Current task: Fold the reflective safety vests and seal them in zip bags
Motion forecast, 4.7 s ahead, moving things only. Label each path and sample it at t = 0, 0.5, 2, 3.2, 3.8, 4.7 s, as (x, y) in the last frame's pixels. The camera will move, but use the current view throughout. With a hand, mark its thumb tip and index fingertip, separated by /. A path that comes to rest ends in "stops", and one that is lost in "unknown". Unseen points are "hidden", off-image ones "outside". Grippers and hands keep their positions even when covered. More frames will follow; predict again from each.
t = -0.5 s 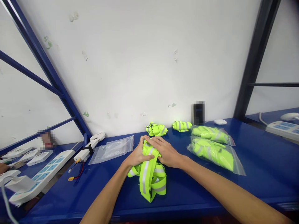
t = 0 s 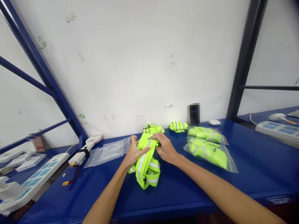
neon yellow reflective vest: (148, 159) (152, 154) (152, 152) (150, 143) (145, 152) (151, 157)
left hand: (149, 147)/(139, 138) (154, 148)/(141, 130) (151, 142)/(149, 138) unknown
right hand: (159, 145)/(150, 139) (155, 139)/(154, 129) (152, 140)/(156, 131) (157, 132)/(153, 132) (153, 140)/(149, 142) (151, 155)/(148, 142)

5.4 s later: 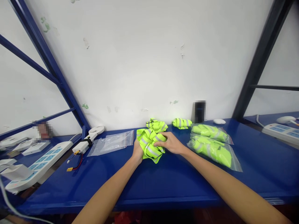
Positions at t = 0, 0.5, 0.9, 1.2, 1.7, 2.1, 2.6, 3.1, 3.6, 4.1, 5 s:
neon yellow reflective vest: (151, 145) (155, 148) (159, 145) (161, 146) (160, 144) (157, 142) (156, 142) (154, 142) (155, 142) (157, 144) (153, 146)
left hand: (151, 138)/(146, 131) (153, 139)/(153, 136) (162, 148)/(158, 132) (162, 156)/(163, 137) (155, 151)/(163, 139) (150, 142)/(157, 133) (156, 145)/(156, 138) (151, 136)/(154, 136) (147, 137)/(152, 132) (161, 155)/(155, 136) (150, 138)/(152, 141)
right hand: (155, 144)/(156, 142) (158, 141)/(157, 140) (157, 139)/(157, 139) (158, 138)/(158, 139) (161, 145)/(158, 128) (156, 137)/(153, 133) (158, 135)/(153, 140) (154, 139)/(154, 133) (153, 135)/(152, 138) (158, 134)/(154, 133) (150, 157)/(147, 131)

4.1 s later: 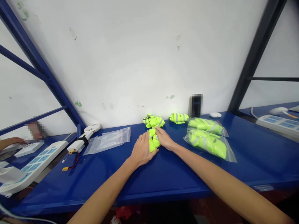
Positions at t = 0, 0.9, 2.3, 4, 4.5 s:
neon yellow reflective vest: (153, 140) (149, 142) (148, 134) (150, 135) (150, 140)
clear zip bag: (111, 139) (111, 139) (125, 132) (129, 139) (132, 140)
left hand: (158, 150)/(151, 132) (146, 134)/(149, 137) (136, 131)/(140, 127) (147, 141)/(144, 127) (150, 147)/(149, 131)
right hand: (154, 130)/(151, 129) (147, 153)/(143, 127) (144, 140)/(146, 129) (153, 130)/(155, 135) (150, 139)/(149, 134)

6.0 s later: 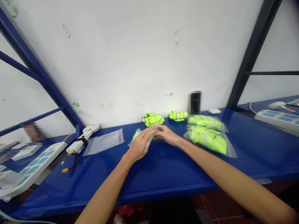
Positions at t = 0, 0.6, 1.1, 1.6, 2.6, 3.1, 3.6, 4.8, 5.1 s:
neon yellow reflective vest: (142, 139) (143, 148) (138, 151) (148, 156) (147, 158) (147, 158) (147, 159) stops
clear zip bag: (141, 139) (143, 148) (139, 151) (147, 157) (147, 160) stops
left hand: (149, 140)/(157, 129) (150, 131)/(151, 121) (149, 135)/(149, 137) (148, 136)/(147, 138) (148, 137)/(149, 137) (149, 134)/(148, 137) (149, 133)/(148, 138) (151, 137)/(150, 139) (151, 138)/(150, 140)
right hand: (153, 133)/(148, 129) (151, 141)/(150, 134) (152, 137)/(150, 131) (155, 128)/(153, 133) (152, 139)/(153, 141) (152, 141)/(151, 140) (152, 141)/(152, 141) stops

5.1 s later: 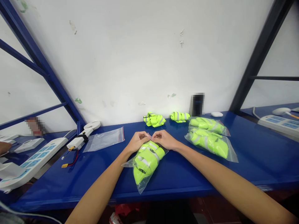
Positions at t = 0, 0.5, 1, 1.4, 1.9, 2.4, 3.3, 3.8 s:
neon yellow reflective vest: (147, 161) (147, 155) (150, 154) (153, 164) (153, 166) (154, 167) stops
clear zip bag: (146, 162) (146, 157) (149, 155) (153, 166) (152, 167) (154, 168) stops
left hand: (152, 138)/(151, 140) (146, 131)/(145, 133) (145, 131)/(146, 131) (146, 137)/(147, 143) (148, 143)/(149, 146) (149, 145)/(149, 147) stops
right hand: (151, 140)/(152, 142) (152, 135)/(152, 139) (153, 134)/(152, 137) (151, 143)/(150, 145) (150, 144)/(150, 147) (151, 145)/(150, 147) stops

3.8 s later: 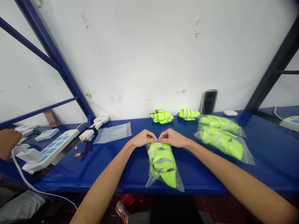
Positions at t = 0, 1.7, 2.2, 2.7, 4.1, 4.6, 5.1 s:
neon yellow reflective vest: (162, 163) (230, 121) (218, 118) stops
clear zip bag: (163, 164) (231, 120) (223, 117) stops
neon yellow reflective vest with black buckle: (162, 116) (162, 116) (162, 116) (158, 115) (162, 129) (159, 128) (157, 129)
left hand: (158, 142)/(158, 142) (128, 134)/(128, 132) (141, 126)/(137, 120) (140, 127)/(137, 118) unknown
right hand: (159, 142)/(158, 144) (257, 115)/(253, 131) (224, 126)/(226, 131) (159, 123)/(159, 112) (176, 115)/(171, 118) (175, 115)/(177, 111) (161, 129)/(160, 117)

